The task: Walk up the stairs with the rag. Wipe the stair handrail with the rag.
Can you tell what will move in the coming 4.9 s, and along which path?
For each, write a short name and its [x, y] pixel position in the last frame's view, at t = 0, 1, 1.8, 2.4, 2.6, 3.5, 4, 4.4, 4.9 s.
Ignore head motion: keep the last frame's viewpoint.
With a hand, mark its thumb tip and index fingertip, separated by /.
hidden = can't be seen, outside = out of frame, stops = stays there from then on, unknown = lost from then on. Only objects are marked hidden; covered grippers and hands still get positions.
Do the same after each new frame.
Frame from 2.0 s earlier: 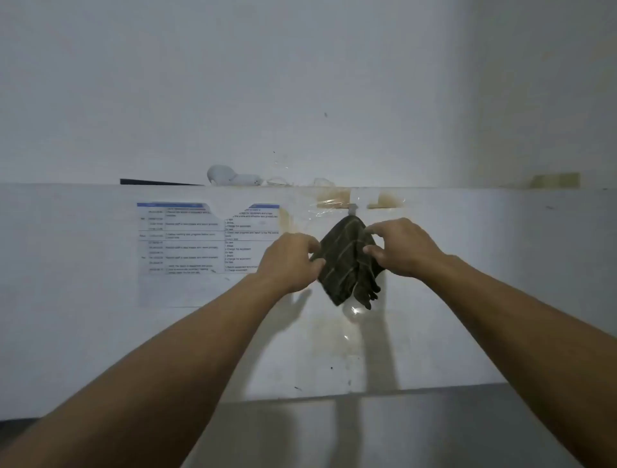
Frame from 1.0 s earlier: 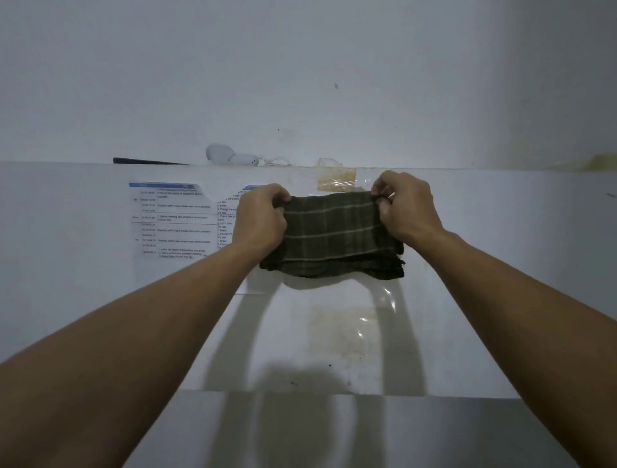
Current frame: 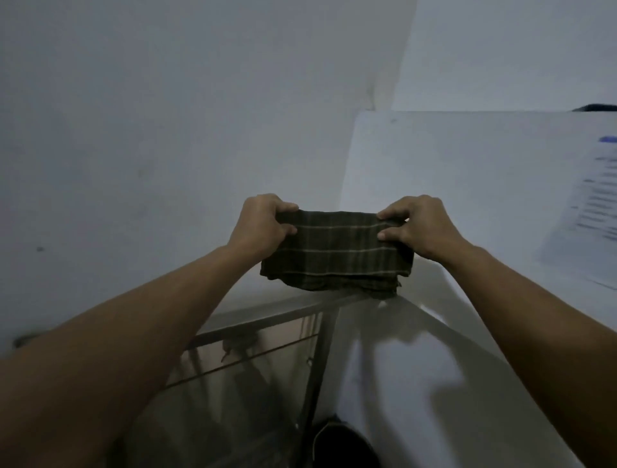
green plaid rag: [337, 251] outside hidden hidden hidden hidden hidden hidden hidden
right hand: [379, 237]/[381, 214] outside unknown

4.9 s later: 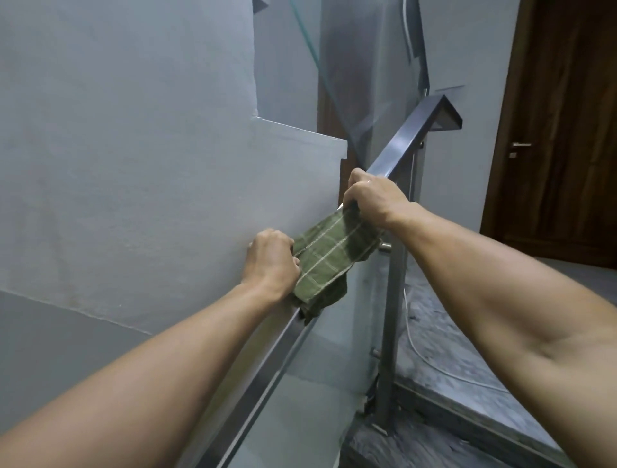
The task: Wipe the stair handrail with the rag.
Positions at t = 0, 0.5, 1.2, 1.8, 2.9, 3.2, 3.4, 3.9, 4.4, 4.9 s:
green plaid rag: [330, 253] [338, 245] [316, 266] [249, 363] outside outside outside hidden hidden hidden
left hand: [292, 255]/[288, 262] [335, 262]/[317, 237] [312, 302]/[281, 267] [237, 415]/[200, 364] outside outside outside unknown
right hand: [354, 208]/[349, 206] [354, 204]/[348, 207] [337, 270]/[318, 224] [279, 363]/[256, 305] outside outside outside unknown

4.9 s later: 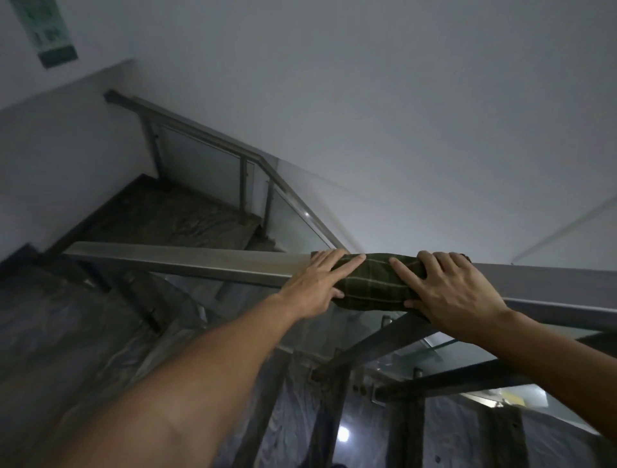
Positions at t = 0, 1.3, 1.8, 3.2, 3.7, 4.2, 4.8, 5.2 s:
green plaid rag: [376, 282] [181, 265] [150, 263] [91, 255] [82, 254] [80, 254] [76, 253] [75, 250]
left hand: [341, 291]/[361, 251] [164, 269]/[179, 240] [136, 266]/[150, 241] [86, 260]/[91, 237] [76, 259]/[82, 238] [76, 259]/[80, 239] [68, 260]/[75, 239] [69, 260]/[76, 244]
right hand: [401, 300]/[393, 254] [183, 269]/[187, 242] [149, 268]/[155, 242] [91, 261]/[94, 240] [79, 260]/[84, 240] [77, 260]/[85, 240] [79, 263]/[83, 242] [67, 258]/[83, 241]

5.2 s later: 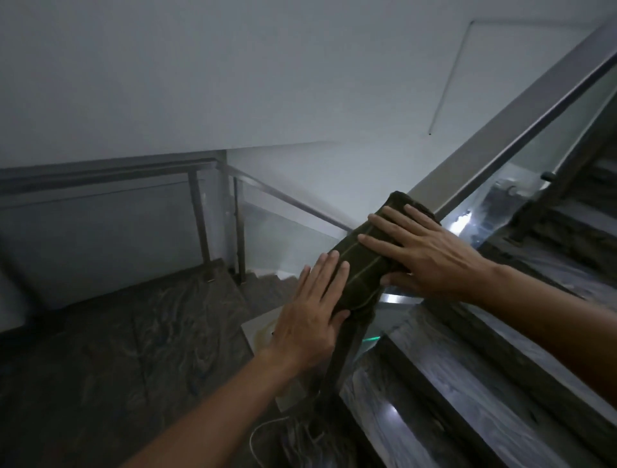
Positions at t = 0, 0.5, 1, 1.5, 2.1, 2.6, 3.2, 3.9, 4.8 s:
green plaid rag: [364, 261] [342, 271] [338, 285] [327, 294] [300, 309] [275, 358] [260, 343] [264, 335] [301, 307]
left hand: [348, 307]/[343, 260] [312, 318]/[323, 267] [306, 312]/[322, 276] [306, 309]/[316, 275] [276, 316]/[291, 302] [256, 342]/[281, 346] [249, 333]/[276, 330] [269, 323]/[293, 312] [320, 307]/[340, 304]
right hand: [379, 277]/[361, 233] [352, 292]/[344, 241] [335, 308]/[345, 259] [339, 324]/[341, 270] [295, 324]/[312, 307] [266, 388]/[301, 363] [247, 360]/[277, 354] [247, 341]/[263, 352] [277, 303]/[299, 307]

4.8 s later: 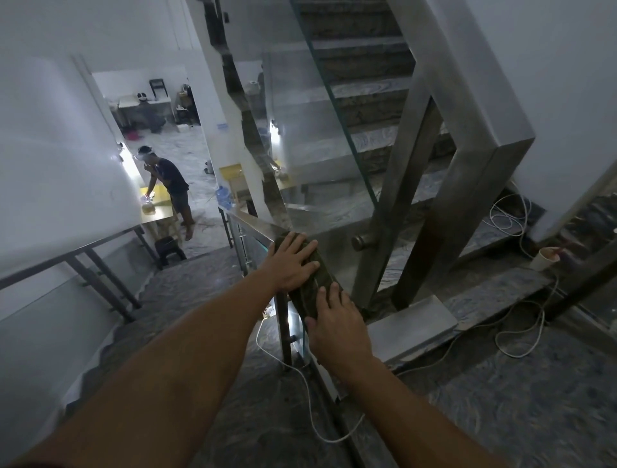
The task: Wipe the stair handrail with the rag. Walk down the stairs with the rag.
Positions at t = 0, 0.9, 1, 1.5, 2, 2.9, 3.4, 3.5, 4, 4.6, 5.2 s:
green plaid rag: [312, 285] [316, 300] [319, 311] [356, 363] [430, 412] outside outside outside outside outside outside
left hand: [317, 260]/[314, 237] [300, 283]/[302, 274] [304, 293]/[307, 284] [337, 345]/[330, 333] [388, 406]/[392, 360] [604, 356]/outside outside outside outside outside outside
right hand: [306, 315]/[322, 282] [314, 342]/[316, 299] [320, 354]/[320, 309] [382, 404]/[371, 389] [507, 421]/[482, 402] outside outside outside outside outside outside

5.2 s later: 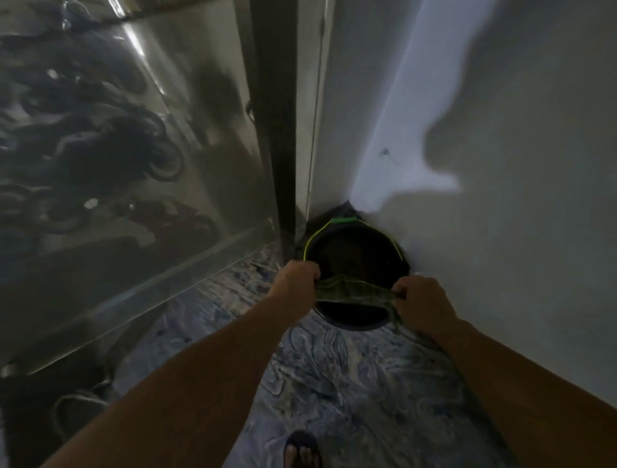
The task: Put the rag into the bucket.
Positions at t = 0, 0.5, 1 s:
left hand: [309, 287]/[319, 278] [328, 285]/[332, 275] [290, 345]/[289, 316]
right hand: [401, 302]/[395, 302] [384, 291]/[383, 285] [425, 375]/[419, 386]

